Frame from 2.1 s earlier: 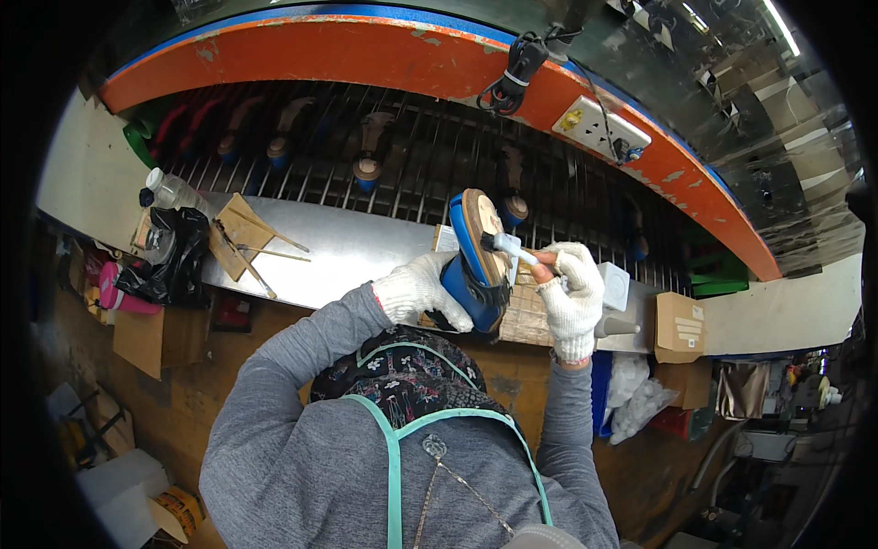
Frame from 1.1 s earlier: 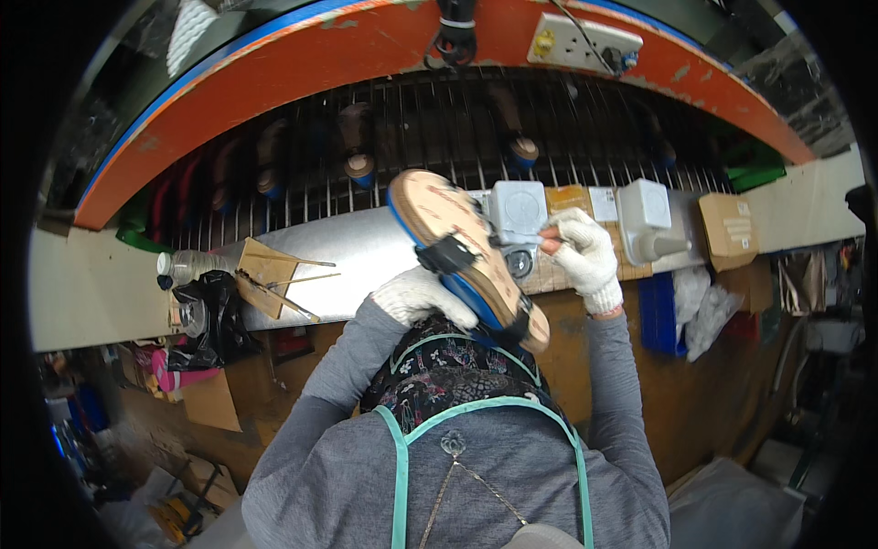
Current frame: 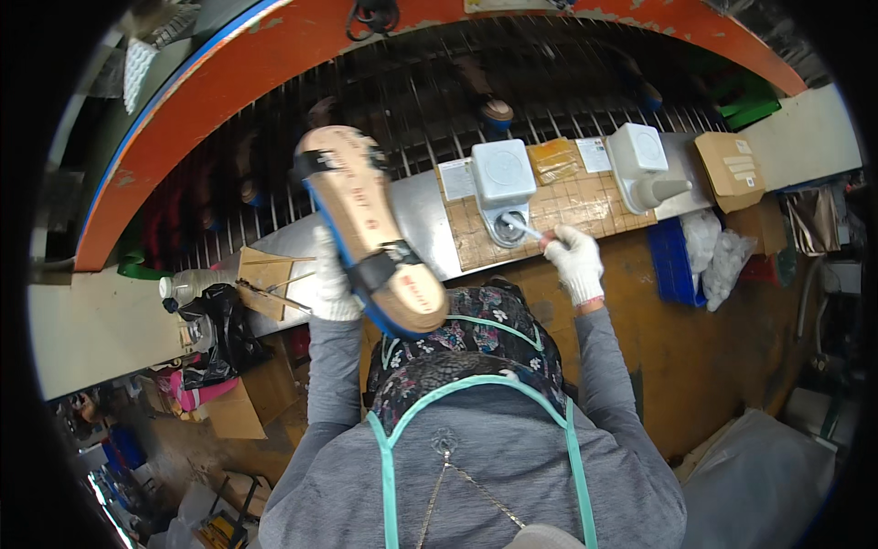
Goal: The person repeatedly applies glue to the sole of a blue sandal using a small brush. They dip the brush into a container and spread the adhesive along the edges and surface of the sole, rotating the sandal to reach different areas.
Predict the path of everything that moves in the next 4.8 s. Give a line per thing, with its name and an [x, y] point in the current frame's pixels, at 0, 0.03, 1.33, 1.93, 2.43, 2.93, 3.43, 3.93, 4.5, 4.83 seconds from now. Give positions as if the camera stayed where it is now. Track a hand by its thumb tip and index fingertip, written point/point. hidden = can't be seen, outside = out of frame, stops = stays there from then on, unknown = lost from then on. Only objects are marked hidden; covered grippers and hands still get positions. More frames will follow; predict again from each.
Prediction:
blue-lasted sandal with black straps: [368, 231] [378, 228] [410, 219] [419, 206] [407, 202] [394, 195] [398, 199] [397, 197] [390, 205] [396, 209]
small white-handled glue brush: [525, 229] [521, 219] [433, 147] [450, 140] [451, 196] [451, 203] [450, 204] [444, 141] [472, 232] [459, 210]
left hand: [310, 233]/[352, 206] [324, 226]/[357, 205] [383, 229]/[384, 182] [383, 213]/[396, 166] [363, 197]/[384, 160] [348, 191]/[370, 155] [352, 194]/[374, 157] [331, 199]/[388, 166] [356, 192]/[358, 166] [369, 199]/[362, 172]
right hand: [545, 242]/[545, 239] [545, 238]/[547, 233] [471, 160]/[473, 148] [495, 156]/[499, 145] [491, 207]/[492, 192] [491, 210]/[495, 194] [489, 197]/[486, 183] [487, 162]/[489, 158] [511, 251]/[513, 238] [502, 227]/[506, 214]

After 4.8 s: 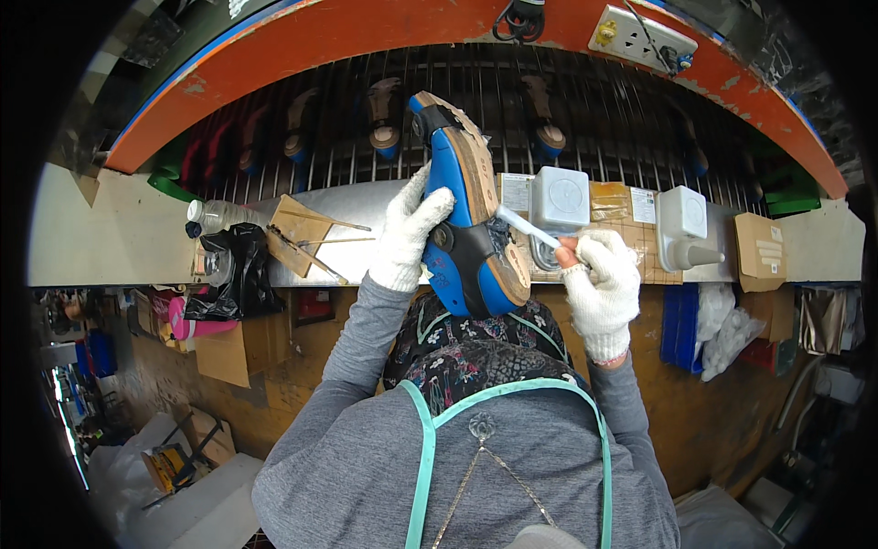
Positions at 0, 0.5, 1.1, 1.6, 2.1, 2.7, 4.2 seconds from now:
blue-lasted sandal with black straps: [465, 209] [464, 205] [473, 209] [473, 215] [481, 254] [501, 291] [457, 173]
small white-handled glue brush: [527, 228] [529, 251] [540, 234] [545, 242] [536, 234] [522, 240] [486, 180]
left hand: [447, 192]/[439, 164] [441, 180]/[442, 160] [457, 178]/[452, 162] [446, 164]/[475, 166] [524, 230]/[540, 199] [508, 256]/[524, 222] [445, 176]/[469, 180]
right hand: [562, 256]/[568, 245] [560, 269]/[561, 259] [575, 258]/[578, 248] [570, 256]/[572, 241] [555, 238]/[552, 220] [547, 234]/[542, 213] [529, 198]/[533, 193]

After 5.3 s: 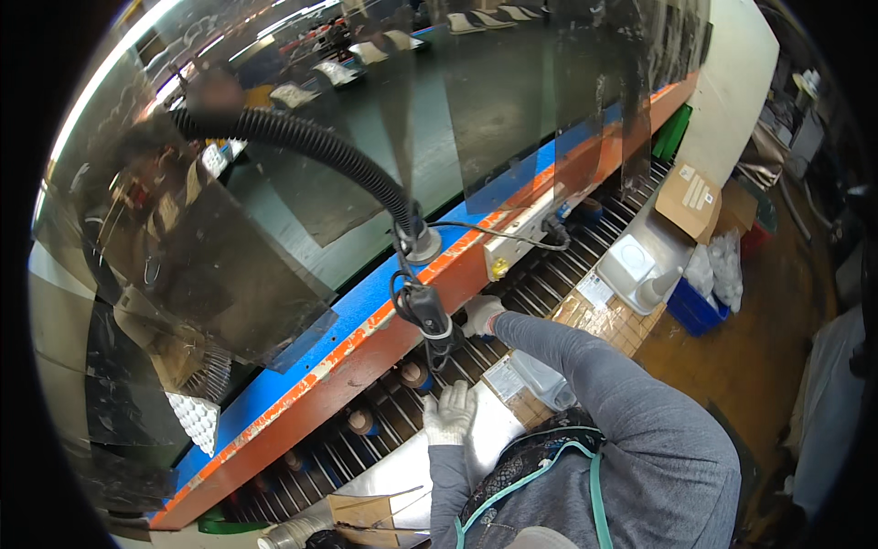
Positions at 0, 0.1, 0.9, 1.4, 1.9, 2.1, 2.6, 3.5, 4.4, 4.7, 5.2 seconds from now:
blue-lasted sandal with black straps: [473, 321] [477, 322] [458, 436] [366, 544] [382, 545] [428, 535] [531, 476] [535, 485] [524, 479] [503, 478] [508, 473]
small white-handled glue brush: hidden hidden [592, 383] [575, 390] [577, 391] [581, 395] [585, 405] [539, 380] [537, 383] [559, 432] [533, 414]
left hand: [423, 398]/[448, 386] [431, 391]/[457, 384] [435, 471]/[450, 431] [403, 546]/[346, 527] [394, 506]/[381, 507] [434, 502]/[410, 502] [505, 459]/[503, 462] [518, 465]/[534, 476] [505, 459]/[512, 467] [488, 459]/[493, 464] [489, 459]/[507, 461]
right hand: [465, 334]/[470, 307] [464, 331]/[467, 305] [606, 396]/[605, 386] [593, 397]/[593, 393] [594, 393]/[597, 392] [596, 397]/[593, 401] [621, 398]/[626, 390] [576, 382]/[578, 369] [579, 372]/[579, 362] [586, 424]/[582, 415] [578, 409]/[580, 400]

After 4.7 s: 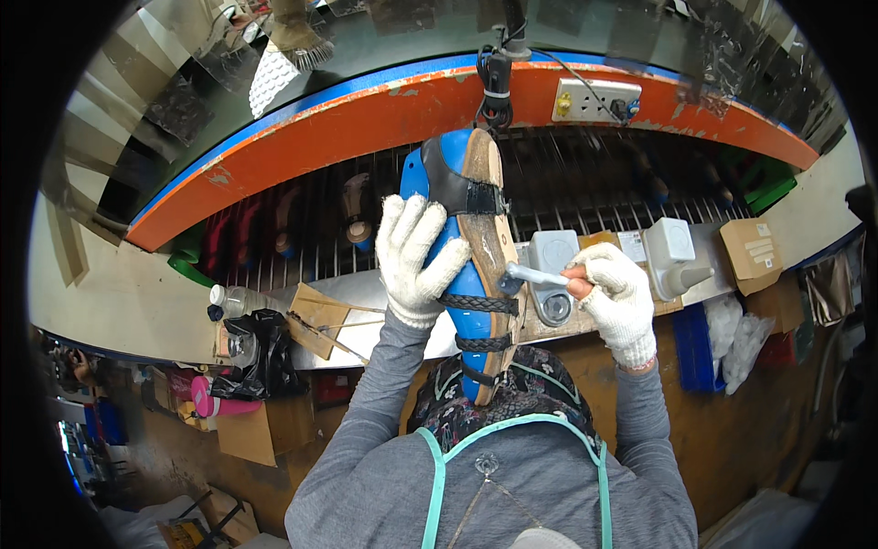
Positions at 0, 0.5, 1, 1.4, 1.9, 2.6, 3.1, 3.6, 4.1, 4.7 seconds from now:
blue-lasted sandal with black straps: [469, 261] [475, 266] [470, 266] [457, 266] [457, 266] [457, 269] [452, 275] [460, 276] [456, 267] [458, 269]
small white-handled glue brush: [538, 277] [527, 237] [521, 240] [520, 278] [522, 278] [531, 298] [525, 331] [529, 312] [525, 305] [532, 301]
left hand: [465, 261]/[468, 247] [465, 266]/[481, 259] [458, 266]/[471, 254] [447, 263]/[457, 250] [450, 262]/[444, 250] [459, 269]/[453, 255] [453, 269]/[438, 244] [459, 268]/[442, 240] [447, 261]/[435, 231] [444, 264]/[438, 232]
right hand: [565, 286]/[566, 274] [566, 262]/[572, 250] [564, 256]/[569, 242] [557, 283]/[557, 272] [545, 301]/[540, 299] [558, 324]/[562, 314] [543, 345]/[538, 341] [547, 337]/[548, 331] [548, 328]/[547, 323] [553, 322]/[553, 317]

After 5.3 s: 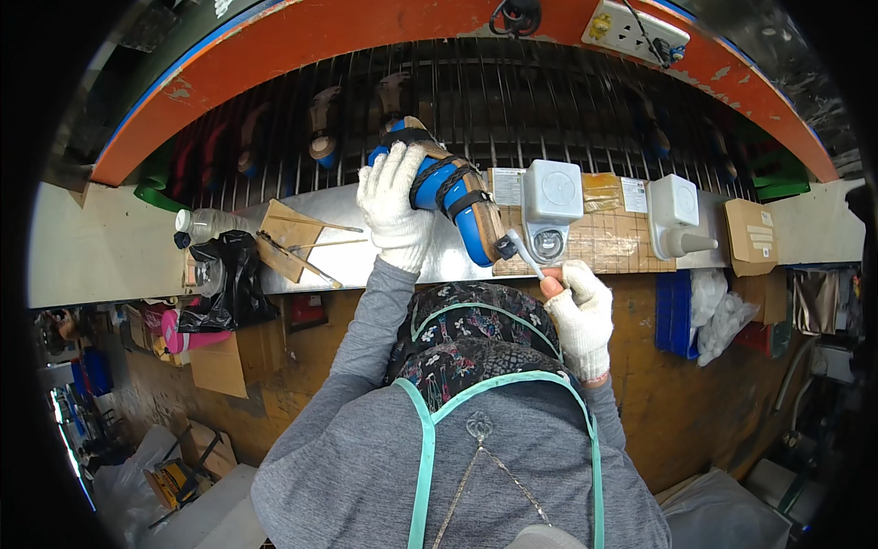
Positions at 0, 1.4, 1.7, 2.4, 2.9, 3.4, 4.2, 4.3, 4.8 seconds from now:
blue-lasted sandal with black straps: [443, 189] [492, 196] [505, 194] [527, 216] [527, 237] [386, 216] [428, 229] [460, 224] [501, 213]
small white-handled glue brush: [524, 255] [539, 198] [541, 178] [557, 182] [549, 170] [563, 259] [565, 255] [573, 228] [550, 182]
left hand: [430, 186]/[417, 147] [491, 225]/[466, 169] [512, 258]/[505, 200] [534, 293]/[539, 235] [520, 315]/[545, 255] [340, 205]/[394, 178] [368, 205]/[404, 198] [426, 199]/[448, 189] [487, 227]/[477, 170]
right hand: [543, 281]/[544, 280] [559, 223]/[562, 211] [563, 199]/[565, 187] [578, 194]/[579, 180] [578, 187]/[578, 176] [576, 280]/[580, 280] [577, 276]/[576, 277] [596, 253]/[604, 247] [576, 221]/[584, 208]

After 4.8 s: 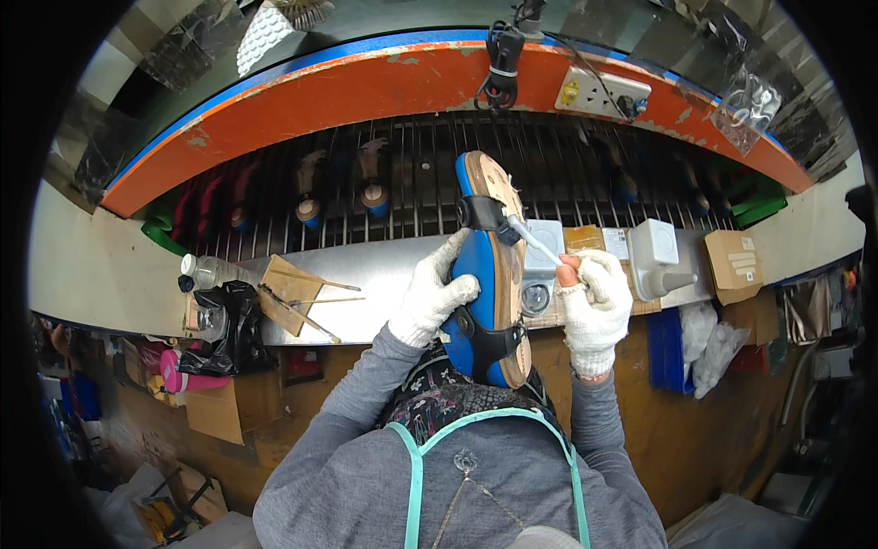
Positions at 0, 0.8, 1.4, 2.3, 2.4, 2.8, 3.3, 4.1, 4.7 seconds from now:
blue-lasted sandal with black straps: [490, 270] [472, 260] [470, 242] [448, 253] [448, 257] [437, 260] [435, 271] [434, 267] [455, 262]
small white-handled glue brush: [532, 240] [514, 209] [511, 241] [496, 267] [505, 220] [519, 312] [499, 301] [513, 305] [519, 295]
left hand: [477, 283]/[467, 232] [450, 263]/[456, 220] [435, 230]/[453, 199] [383, 228]/[453, 217] [380, 229]/[459, 220] [393, 229]/[419, 221] [410, 243]/[413, 229] [399, 226]/[418, 229] [421, 217]/[443, 221]
right hand: [557, 273]/[564, 261] [540, 229]/[545, 215] [540, 257]/[547, 245] [534, 271]/[536, 260] [538, 244]/[541, 235] [548, 327]/[547, 316] [529, 324]/[534, 313] [542, 320]/[547, 308] [544, 306]/[544, 294]

